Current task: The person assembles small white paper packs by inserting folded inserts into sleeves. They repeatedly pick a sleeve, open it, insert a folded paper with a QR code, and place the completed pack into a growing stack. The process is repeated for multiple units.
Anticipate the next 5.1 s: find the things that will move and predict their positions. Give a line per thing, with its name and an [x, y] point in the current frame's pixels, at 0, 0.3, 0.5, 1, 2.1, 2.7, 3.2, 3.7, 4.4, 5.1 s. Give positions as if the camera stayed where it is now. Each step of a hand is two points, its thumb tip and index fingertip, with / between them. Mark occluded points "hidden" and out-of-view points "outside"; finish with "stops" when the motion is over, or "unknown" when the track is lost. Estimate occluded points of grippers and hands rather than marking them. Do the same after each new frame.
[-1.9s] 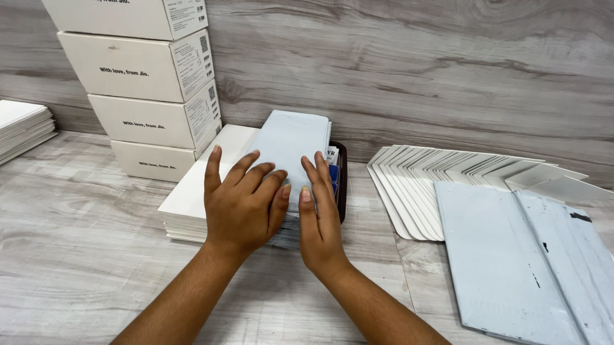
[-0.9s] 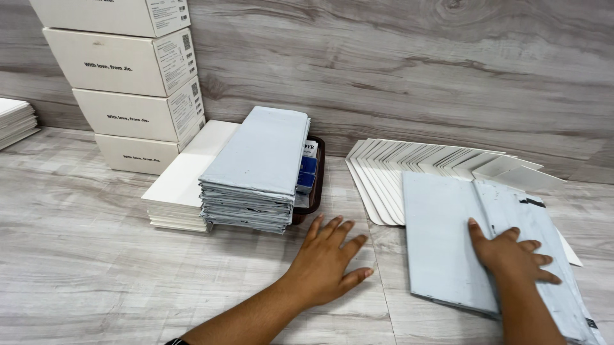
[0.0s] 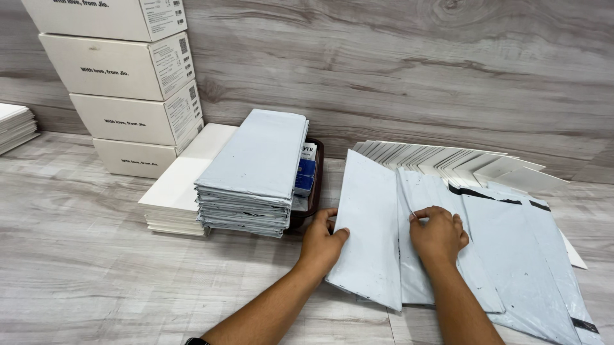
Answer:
first bunch of grey poly mailers: [374, 230] [382, 222] [384, 217] [396, 199] [402, 157] [402, 176] [397, 188] [384, 184] [386, 180] [310, 140]
left hand: [347, 231]/[337, 213] [346, 227]/[337, 211] [351, 224]/[342, 208] [362, 215]/[354, 194] [368, 220]/[346, 184] [392, 243]/[383, 201] [383, 277]/[394, 222] [377, 264]/[399, 229] [245, 199]/[264, 174] [293, 184]/[310, 168]
right hand: [412, 219]/[416, 219] [425, 198]/[427, 201] [425, 197]/[423, 197] [407, 189]/[411, 195] [386, 199]/[398, 192] [416, 187]/[407, 186] [434, 182]/[414, 179] [427, 175]/[404, 167] [430, 173]/[408, 167] [354, 129]/[327, 129]

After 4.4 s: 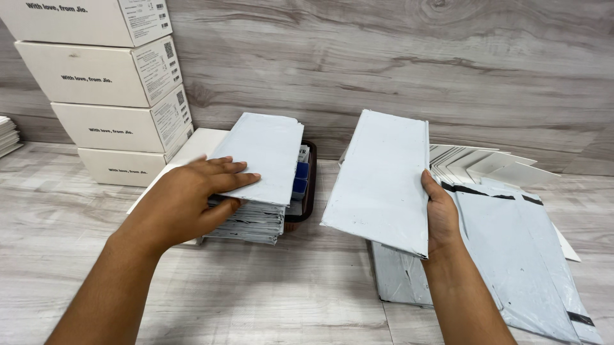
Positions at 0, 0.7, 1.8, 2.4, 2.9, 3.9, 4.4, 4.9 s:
first bunch of grey poly mailers: [382, 182] [303, 144] [252, 155] stops
second bunch of grey poly mailers: [408, 268] [408, 268] [408, 268] [408, 268] [408, 268] [404, 239] [382, 222] [375, 221]
left hand: [238, 205]/[258, 179] [286, 189]/[303, 172] [247, 193]/[255, 171] [189, 119]/[192, 113] [264, 238]/[258, 196] [379, 257]/[348, 215] [371, 235]/[357, 211] [376, 269]/[400, 239]
right hand: [426, 174]/[404, 168] [348, 131]/[321, 131] [302, 150]/[295, 155] [305, 165]/[307, 152] [241, 252]/[257, 197] [405, 212]/[426, 200] [403, 213]/[403, 200] [411, 204]/[420, 193]

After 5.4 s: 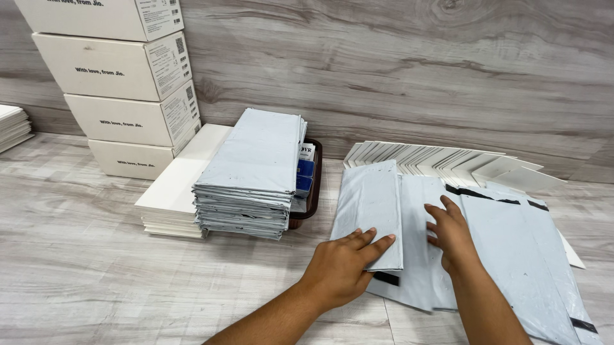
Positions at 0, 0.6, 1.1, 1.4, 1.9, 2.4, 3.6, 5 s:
second bunch of grey poly mailers: [369, 220] [368, 231] [377, 236] [379, 235] [377, 197] [307, 170] [255, 149] [254, 149]
left hand: [371, 272]/[393, 237] [367, 295]/[394, 267] [386, 256]/[362, 213] [380, 268]/[352, 210] [392, 227]/[373, 172] [300, 243]/[315, 201] [250, 191]/[236, 159] [307, 254]/[307, 214]
right hand: [428, 208]/[443, 200] [429, 204]/[425, 202] [413, 202]/[424, 205] [414, 210]/[430, 211] [409, 192]/[403, 176] [347, 156]/[341, 143] [297, 145]/[280, 150] [314, 220]/[303, 197]

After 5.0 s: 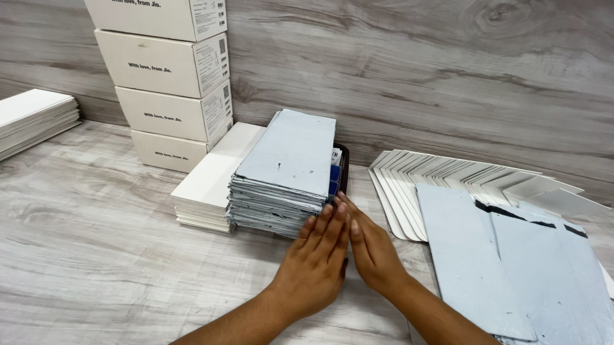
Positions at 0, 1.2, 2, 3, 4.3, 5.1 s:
bunch of folded white QR inserts: [399, 195] [413, 207] [438, 217] [385, 227] [71, 256] hidden
third bunch of grey poly mailers: [504, 268] [504, 268] [504, 268] [504, 268] [504, 268] [517, 285]
left hand: [342, 259]/[346, 218] [395, 221]/[362, 178] [404, 178]/[407, 177] [389, 208]/[360, 118] unknown
right hand: [352, 225]/[340, 201] [406, 176]/[405, 162] [429, 176]/[432, 154] [429, 169]/[428, 156] [406, 258]/[413, 231] [487, 255]/[513, 260]

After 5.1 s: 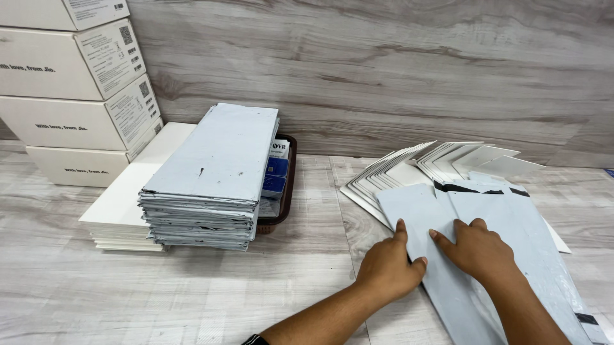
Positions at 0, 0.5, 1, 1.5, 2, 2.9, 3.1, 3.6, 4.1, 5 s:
third bunch of grey poly mailers: [459, 264] [410, 257] [408, 257] [408, 261] [408, 255] [395, 177] [392, 171] [380, 185] [281, 139] [210, 162]
left hand: [423, 266]/[394, 225] [375, 250]/[379, 215] [375, 252]/[385, 225] [374, 249]/[375, 216] [384, 247]/[375, 215] [343, 206]/[334, 180] [345, 208]/[330, 183] [349, 333]/[373, 240] [208, 196]/[244, 149] [174, 200]/[184, 147]
right hand: [431, 234]/[457, 235] [440, 218]/[465, 205] [450, 231]/[498, 215] [457, 209]/[468, 215] [437, 216]/[434, 218] [404, 217]/[403, 197] [384, 215]/[394, 195] [404, 177]/[396, 174] [361, 138]/[318, 139] [255, 185]/[264, 163]

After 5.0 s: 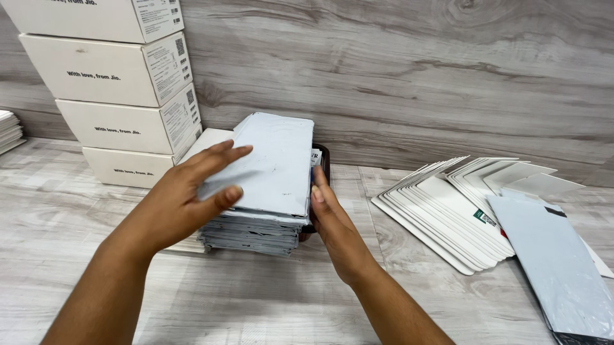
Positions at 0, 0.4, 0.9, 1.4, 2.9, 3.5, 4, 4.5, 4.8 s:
grey poly mailer with black strip: [555, 268] [555, 268] [555, 268] [561, 266] [440, 266] [419, 256] [424, 240] [408, 178] [265, 151]
grey poly mailer with black strip: hidden hidden hidden hidden [478, 265] [466, 294] stops
left hand: [251, 200]/[253, 153] [232, 163]/[251, 161] [286, 197]/[285, 174] [282, 201]/[278, 183] [399, 292]/[393, 249] [390, 274]/[369, 231] [411, 306]/[412, 251] [334, 215]/[373, 170] [249, 173]/[274, 150]
right hand: [318, 191]/[318, 172] [310, 178]/[313, 162] [291, 209]/[310, 162] [499, 211]/[552, 198] [429, 223]/[461, 213] [471, 220]/[472, 223] [438, 222]/[428, 220] [470, 195]/[397, 182] [363, 187]/[336, 176]

